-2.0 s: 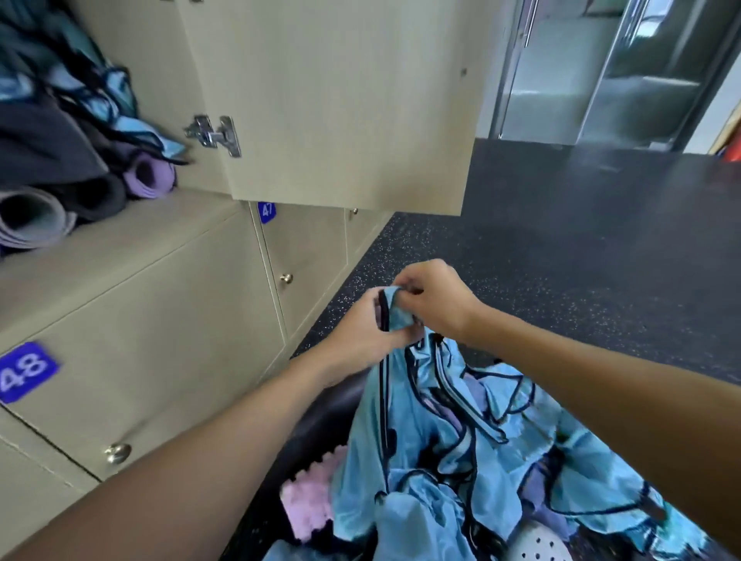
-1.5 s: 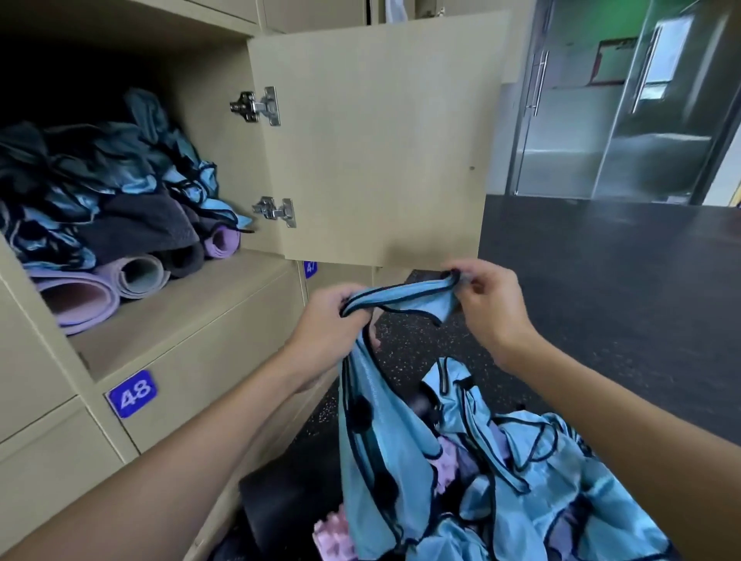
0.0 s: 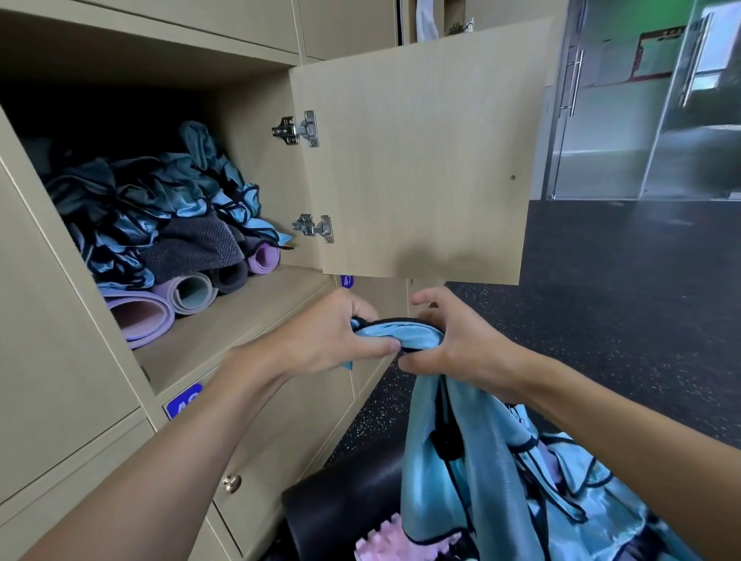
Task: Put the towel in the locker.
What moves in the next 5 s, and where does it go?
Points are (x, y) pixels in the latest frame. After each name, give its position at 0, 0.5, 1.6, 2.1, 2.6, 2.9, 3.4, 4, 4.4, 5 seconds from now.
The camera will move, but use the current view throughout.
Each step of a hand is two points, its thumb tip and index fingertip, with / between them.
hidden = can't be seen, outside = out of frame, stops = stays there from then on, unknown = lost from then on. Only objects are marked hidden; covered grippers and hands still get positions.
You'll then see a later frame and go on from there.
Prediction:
light blue satin towel with black trim: (463, 445) (406, 404) (437, 394) (397, 321) (347, 271) (281, 225) (208, 184) (54, 130) (41, 161) (69, 175)
left hand: (404, 344)/(371, 355) (410, 282)/(388, 265) (394, 298)/(400, 274) (366, 302)/(393, 275) (359, 258)/(355, 235) (302, 227)/(295, 204) (230, 193)/(212, 170) (148, 264)/(87, 252) (146, 262)/(83, 260) (161, 266)/(114, 255)
right hand: (395, 364)/(403, 304) (396, 320)/(376, 302) (381, 368)/(407, 269) (394, 304)/(406, 272) (333, 318)/(361, 231) (276, 279)/(303, 196) (222, 227)/(214, 182) (27, 163)/(39, 111) (14, 212)/(4, 160) (98, 222)/(93, 190)

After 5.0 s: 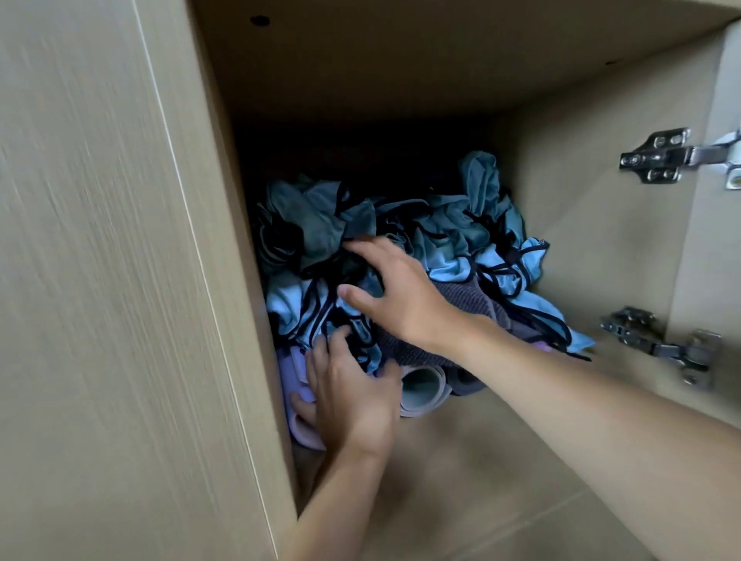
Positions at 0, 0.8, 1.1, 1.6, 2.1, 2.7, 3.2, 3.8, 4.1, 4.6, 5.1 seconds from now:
left hand: (389, 353)/(344, 323) outside unknown
right hand: (337, 285)/(345, 240) outside unknown

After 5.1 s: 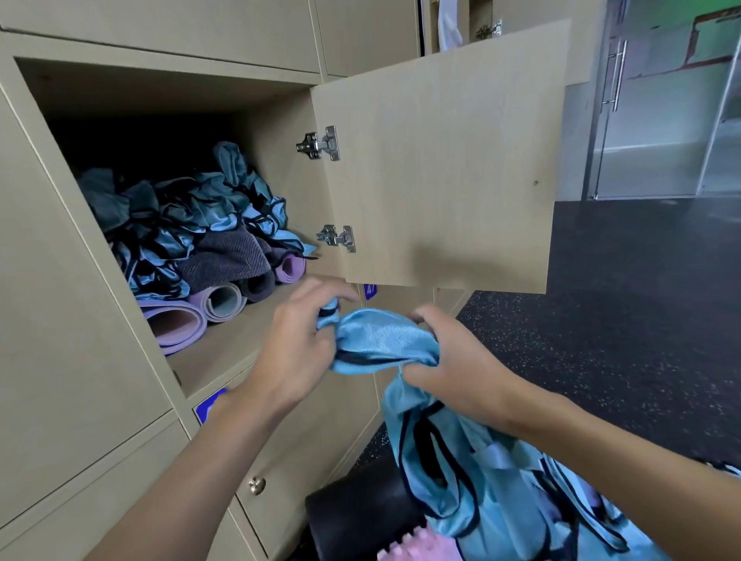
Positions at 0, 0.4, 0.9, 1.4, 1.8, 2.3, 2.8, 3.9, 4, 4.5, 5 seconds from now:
light blue satin towel with black trim: (440, 422) (415, 408) (416, 378) (381, 356) (384, 329) (346, 296) (276, 230) (177, 166) (155, 155) (127, 167) (146, 184)
left hand: (323, 326)/(361, 298) (411, 319)/(404, 303) (361, 327)/(395, 293) (366, 296)/(366, 272) (359, 330)/(365, 291) (361, 273)/(345, 244) (299, 244)/(287, 214) (207, 248)/(149, 238) (203, 249)/(148, 239) (190, 252)/(133, 241) (204, 256)/(162, 246)
right hand: (403, 364)/(398, 335) (387, 348)/(389, 305) (396, 335)/(404, 303) (369, 385)/(380, 283) (395, 337)/(401, 285) (359, 333)/(372, 226) (290, 270)/(334, 198) (177, 183)/(173, 157) (149, 167)/(150, 140) (113, 200)/(116, 157) (190, 216)/(196, 190)

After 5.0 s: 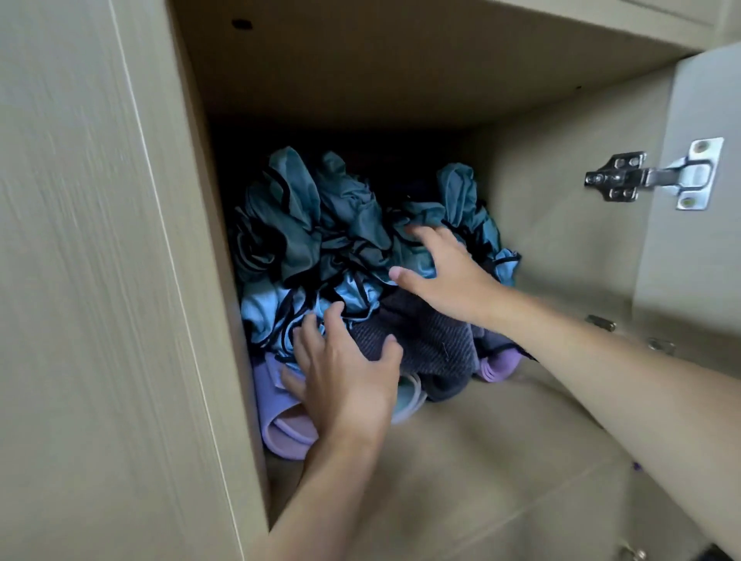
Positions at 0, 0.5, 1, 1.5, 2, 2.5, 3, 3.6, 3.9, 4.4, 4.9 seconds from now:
left hand: (388, 331)/(339, 301) outside unknown
right hand: (387, 265)/(403, 226) outside unknown

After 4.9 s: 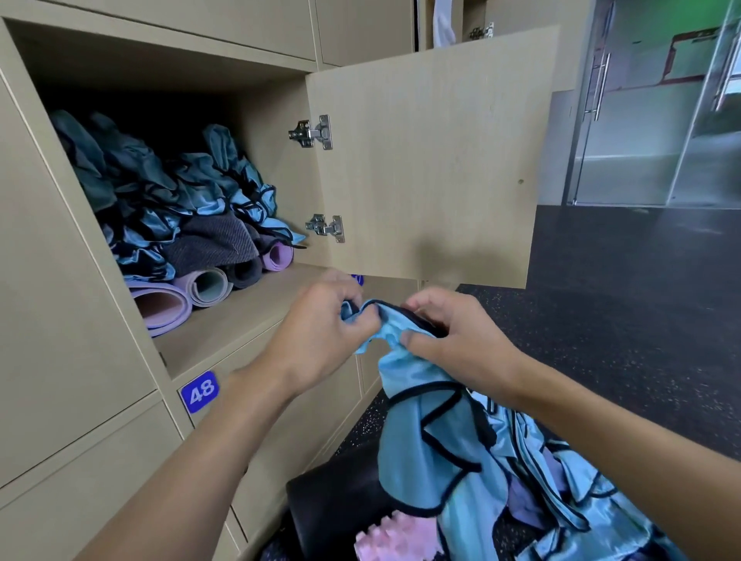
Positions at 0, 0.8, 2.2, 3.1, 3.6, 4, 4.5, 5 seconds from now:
light blue satin towel with black trim: (434, 434) (380, 391) (408, 311) (321, 241) (246, 204) (221, 178) (164, 129) (152, 140)
left hand: (379, 305)/(358, 328) (345, 281)/(338, 222) (364, 290)/(376, 247) (314, 235)/(308, 210) (262, 207)/(239, 168) (216, 173)/(210, 160) (199, 217)/(161, 199) (195, 218)/(158, 201)
right hand: (400, 336)/(397, 319) (361, 378)/(359, 324) (414, 289)/(424, 252) (353, 264)/(382, 206) (237, 254)/(258, 168) (215, 205)/(213, 170) (151, 139)/(165, 107) (126, 160)/(146, 124)

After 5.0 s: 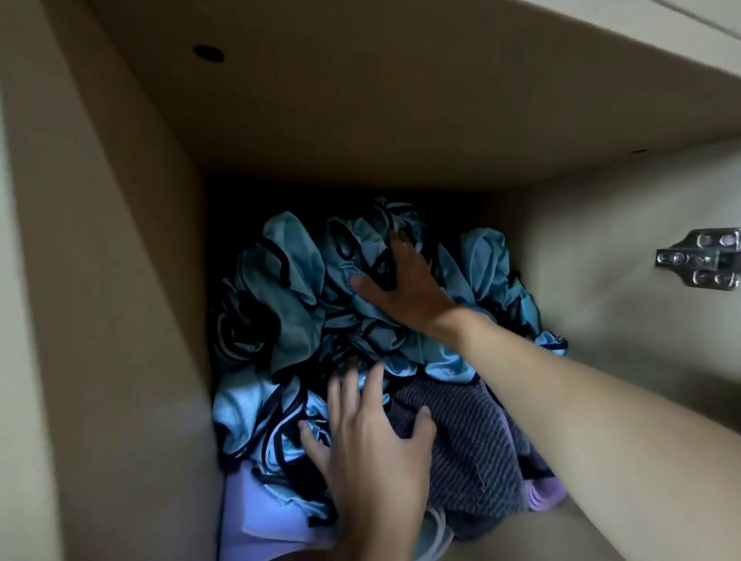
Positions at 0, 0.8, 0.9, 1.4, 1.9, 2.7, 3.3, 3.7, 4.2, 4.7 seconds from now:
light blue satin towel with black trim: (394, 249) (426, 308) stops
left hand: (422, 392)/(374, 346) (486, 440)/(445, 389) (556, 506)/(503, 433) unknown
right hand: (351, 276)/(393, 225) (475, 385)/(498, 306) (537, 453)/(554, 364) unknown

